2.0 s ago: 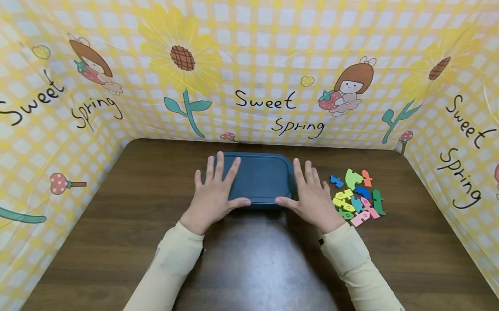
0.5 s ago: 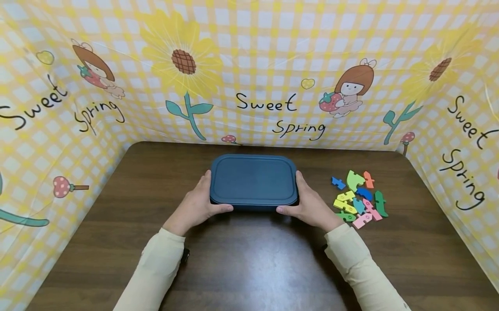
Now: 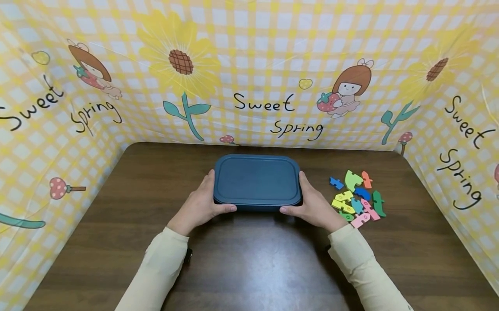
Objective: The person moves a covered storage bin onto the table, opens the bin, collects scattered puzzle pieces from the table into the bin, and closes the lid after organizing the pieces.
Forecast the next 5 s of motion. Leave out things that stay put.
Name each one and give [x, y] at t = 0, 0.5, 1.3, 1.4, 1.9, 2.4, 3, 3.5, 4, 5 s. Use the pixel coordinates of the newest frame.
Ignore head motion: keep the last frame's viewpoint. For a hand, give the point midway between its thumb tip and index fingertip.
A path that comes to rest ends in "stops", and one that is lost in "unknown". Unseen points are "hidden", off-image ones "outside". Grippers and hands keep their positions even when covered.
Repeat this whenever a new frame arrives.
dark blue bin lid: [257, 179] [258, 178] [257, 175] [257, 175] [249, 174] [233, 175] [202, 182] [177, 191] [153, 197] [138, 202]
right hand: [282, 187] [282, 187] [282, 184] [282, 184] [276, 182] [260, 183] [232, 188] [208, 197] [186, 200] [173, 205]

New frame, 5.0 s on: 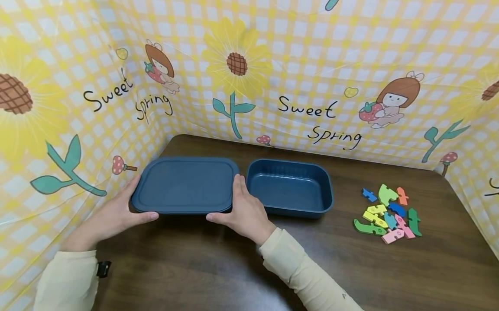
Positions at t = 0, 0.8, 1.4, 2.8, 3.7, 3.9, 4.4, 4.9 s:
dark blue bin lid: [186, 185] [192, 187] [199, 193] [198, 198] stops
left hand: [143, 191] [152, 194] [159, 199] [239, 178] [260, 180] stops
right hand: [215, 192] [219, 193] [220, 201] [276, 193] [357, 193] [371, 193] [406, 202] [408, 211]

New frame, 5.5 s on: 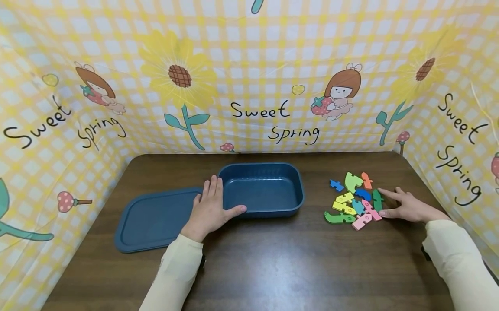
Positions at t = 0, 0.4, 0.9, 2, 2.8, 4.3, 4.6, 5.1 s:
dark green puzzle piece: [377, 200] [374, 196] [374, 196] [380, 195] [377, 198] [366, 187] [361, 185] [351, 183]
right hand: [369, 200] [366, 195] [366, 194] [369, 196] [367, 198] [354, 187] [347, 184] [339, 184]

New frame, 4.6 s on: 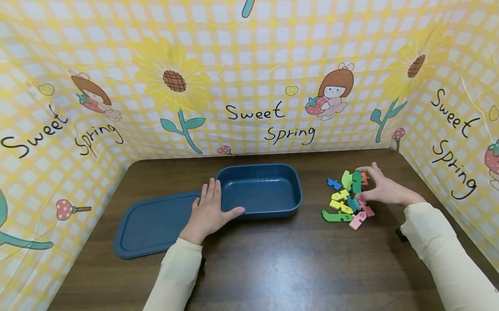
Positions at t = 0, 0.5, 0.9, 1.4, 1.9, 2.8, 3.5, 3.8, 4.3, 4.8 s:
dark green puzzle piece: [357, 182] [348, 181] [337, 180] [320, 178] [295, 176] [260, 169] [238, 172] [233, 175] [231, 182] [230, 184]
right hand: [344, 183] [336, 183] [326, 181] [310, 178] [285, 176] [249, 169] [229, 172] [225, 175] [222, 181] [221, 184]

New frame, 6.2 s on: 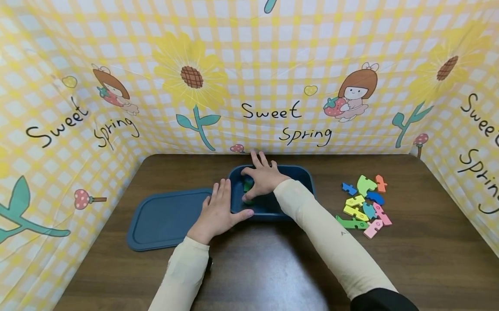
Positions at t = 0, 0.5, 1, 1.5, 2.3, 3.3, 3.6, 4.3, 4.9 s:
small blue puzzle piece: [349, 188] [349, 188] [349, 188] [349, 188] [348, 187] [346, 188] [344, 187] [337, 179] [325, 175]
right hand: [234, 185] [240, 169] [271, 153] [327, 168] [337, 190] [340, 190] [339, 189] [331, 180] [320, 176]

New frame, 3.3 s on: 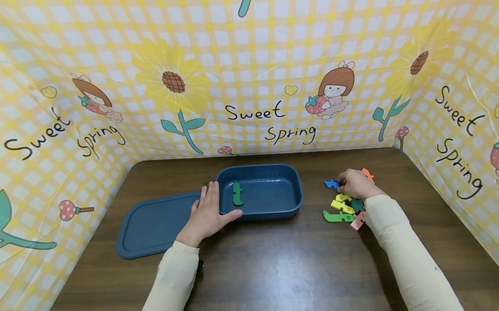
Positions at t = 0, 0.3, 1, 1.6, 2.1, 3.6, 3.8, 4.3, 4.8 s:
small blue puzzle piece: [332, 184] [330, 183] [322, 176] [310, 172] [294, 169] [253, 167] [251, 166] [244, 166] [242, 170]
right hand: [326, 186] [326, 185] [318, 177] [306, 174] [291, 170] [252, 168] [250, 167] [242, 167] [241, 171]

